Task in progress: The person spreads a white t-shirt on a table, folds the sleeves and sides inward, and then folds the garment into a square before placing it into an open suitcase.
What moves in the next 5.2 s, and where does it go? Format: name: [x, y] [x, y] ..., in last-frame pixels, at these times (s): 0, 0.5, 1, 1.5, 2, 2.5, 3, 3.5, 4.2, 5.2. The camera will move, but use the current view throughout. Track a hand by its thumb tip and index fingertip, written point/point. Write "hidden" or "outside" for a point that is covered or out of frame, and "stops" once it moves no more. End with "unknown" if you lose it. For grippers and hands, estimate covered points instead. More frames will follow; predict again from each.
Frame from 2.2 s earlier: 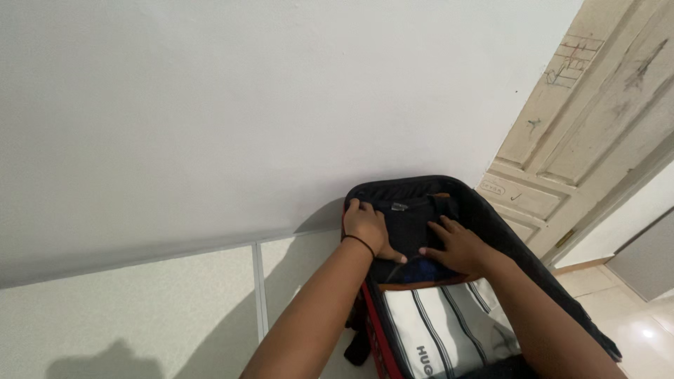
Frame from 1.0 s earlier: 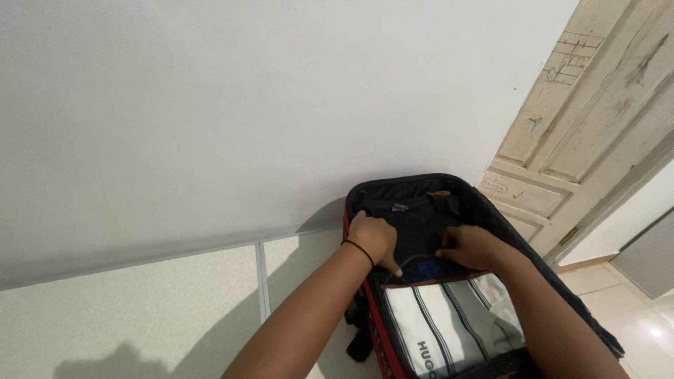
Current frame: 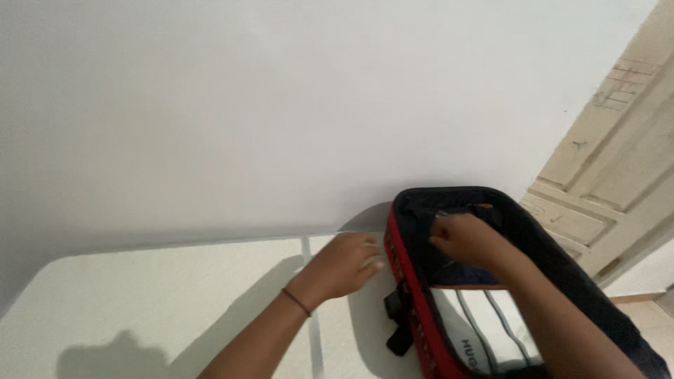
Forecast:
left hand: [381, 265]/[378, 259] [208, 340]/[207, 321] [155, 367]/[153, 340] [147, 372]/[146, 343] outside/[99, 360] outside outside outside outside outside
right hand: [434, 240]/[437, 239] [270, 315]/[266, 289] [196, 346]/[200, 318] [194, 344]/[201, 318] [152, 362]/[157, 334] outside/[98, 355] outside/[78, 365] outside/[77, 369] outside outside

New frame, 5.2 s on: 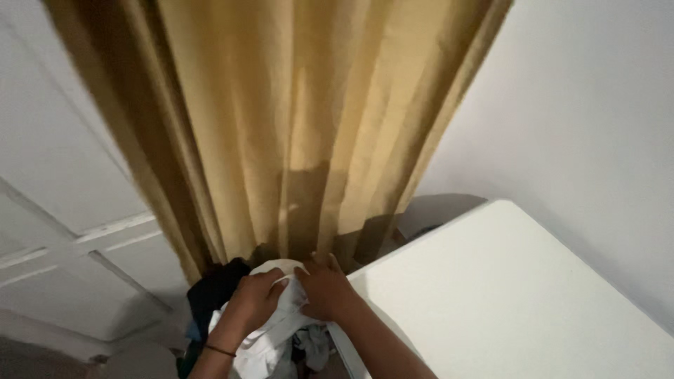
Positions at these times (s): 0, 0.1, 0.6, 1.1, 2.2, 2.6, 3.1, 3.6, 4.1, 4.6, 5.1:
white t-shirt with black print: [276, 314] [275, 312] [279, 294] [310, 285] [569, 363] outside outside outside outside outside outside
left hand: [284, 283]/[282, 283] [284, 278]/[284, 276] [288, 257]/[276, 245] [312, 259]/[285, 213] [508, 294]/[505, 263] [566, 349]/[581, 317] [655, 347]/outside outside outside outside outside
right hand: [306, 312]/[299, 268] [302, 311]/[296, 263] [301, 275]/[304, 257] [331, 232]/[331, 224] [586, 352]/[596, 313] outside outside outside outside outside outside

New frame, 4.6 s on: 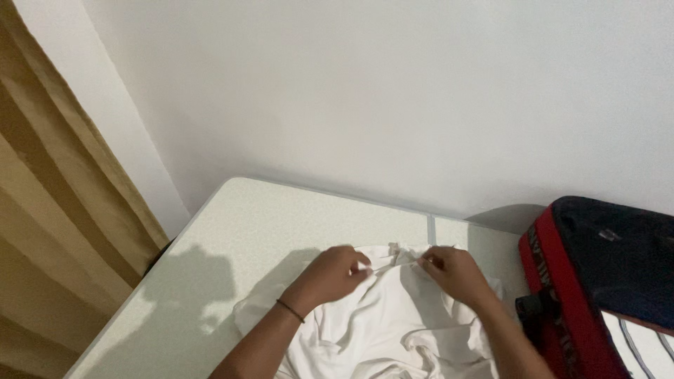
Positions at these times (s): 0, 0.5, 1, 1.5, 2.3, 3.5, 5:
white t-shirt with black print: [381, 318] [374, 320] [362, 315] [364, 318] [365, 310] [361, 311] [359, 322]
left hand: [368, 274]/[366, 269] [353, 298]/[339, 258] [330, 308]/[320, 247] [379, 285]/[386, 257] [380, 234]/[375, 211] [367, 220]/[364, 219] [377, 290]/[377, 260]
right hand: [424, 264]/[424, 265] [406, 292]/[414, 277] [380, 312]/[398, 299] [388, 304]/[401, 296] [390, 310]/[402, 275] [398, 286]/[405, 268] [400, 267]/[410, 259]

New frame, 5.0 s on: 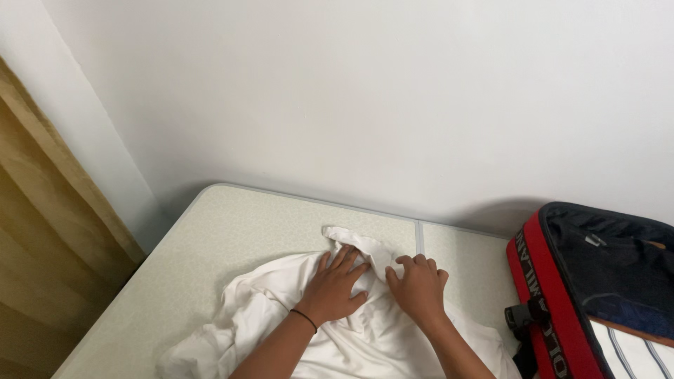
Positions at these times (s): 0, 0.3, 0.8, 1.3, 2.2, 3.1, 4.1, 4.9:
white t-shirt with black print: [348, 328] [344, 327] [337, 322] [343, 325] [346, 321] [329, 309] [330, 304] [326, 300]
left hand: [366, 296]/[366, 264] [363, 297]/[367, 266] [363, 298]/[367, 269] [352, 288]/[347, 271] [291, 293]/[278, 275] [220, 285]/[220, 282] [265, 265]/[252, 249] [228, 260]/[191, 259]
right hand: [388, 272]/[399, 263] [386, 256]/[390, 256] [403, 221]/[420, 202] [394, 270]/[396, 260] [385, 266]/[388, 249] [364, 271]/[364, 251] [372, 262]/[377, 242] [336, 268]/[341, 250]

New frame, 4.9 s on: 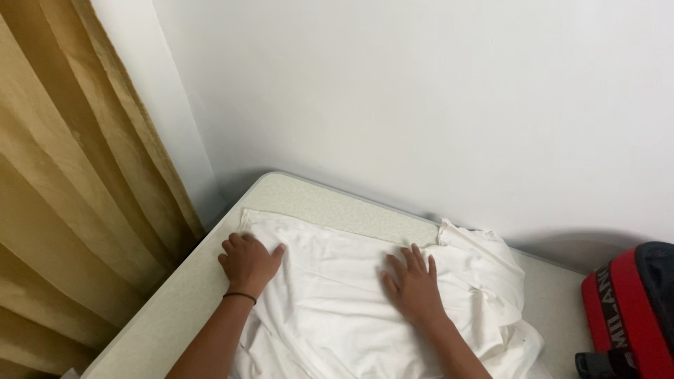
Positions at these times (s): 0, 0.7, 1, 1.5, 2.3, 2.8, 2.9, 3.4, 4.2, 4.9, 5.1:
white t-shirt with black print: [371, 305] [368, 304] [366, 304] [369, 309] [368, 314] [373, 308] [375, 307] [369, 318] [356, 306] [367, 312] [364, 310]
left hand: [279, 248]/[244, 242] [275, 229]/[259, 214] [246, 239]/[227, 234] [271, 284]/[260, 284] [244, 309]/[213, 285] [328, 232]/[305, 218] [330, 231]/[308, 216] [320, 263]/[301, 241] [411, 279]/[397, 262] [402, 271]/[389, 250] [454, 294]/[461, 275]
right hand: [385, 274]/[390, 256] [376, 275]/[382, 252] [380, 272]/[387, 250] [398, 268]/[405, 249] [422, 278]/[430, 259] [447, 284]/[461, 269] [447, 285]/[462, 269] [451, 319]/[469, 307] [474, 279]/[473, 267] [519, 315]/[513, 321] [506, 331]/[513, 333]

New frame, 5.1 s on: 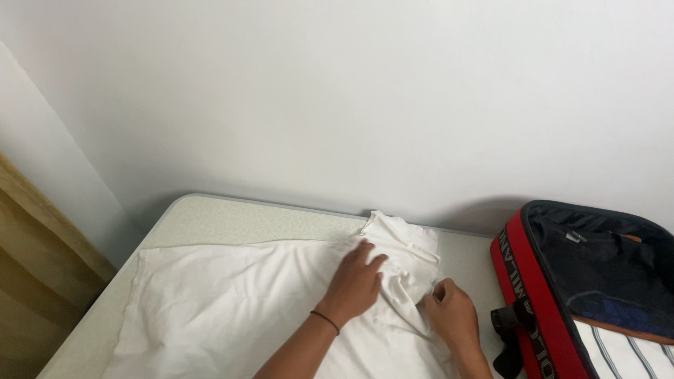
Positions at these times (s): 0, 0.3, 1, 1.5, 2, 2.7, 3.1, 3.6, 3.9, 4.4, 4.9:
white t-shirt with black print: [300, 312] [299, 312] [302, 314] [305, 317] [306, 322] [304, 335] [307, 332] [298, 328] stops
left hand: [379, 276]/[384, 257] [415, 284]/[418, 266] [355, 259]/[351, 253] [273, 283]/[253, 261] [274, 282]/[254, 265] [271, 308]/[252, 284] [278, 286]/[256, 266] [365, 301]/[356, 277] [364, 304]/[360, 280] stops
right hand: [430, 298]/[437, 298] [461, 307]/[463, 302] [403, 274]/[405, 265] [404, 299]/[413, 273] [404, 294]/[419, 277] [407, 321]/[418, 296] [401, 295]/[412, 274] [396, 262]/[401, 247] [391, 260]/[397, 240] [415, 255]/[404, 226] [421, 265]/[412, 246]

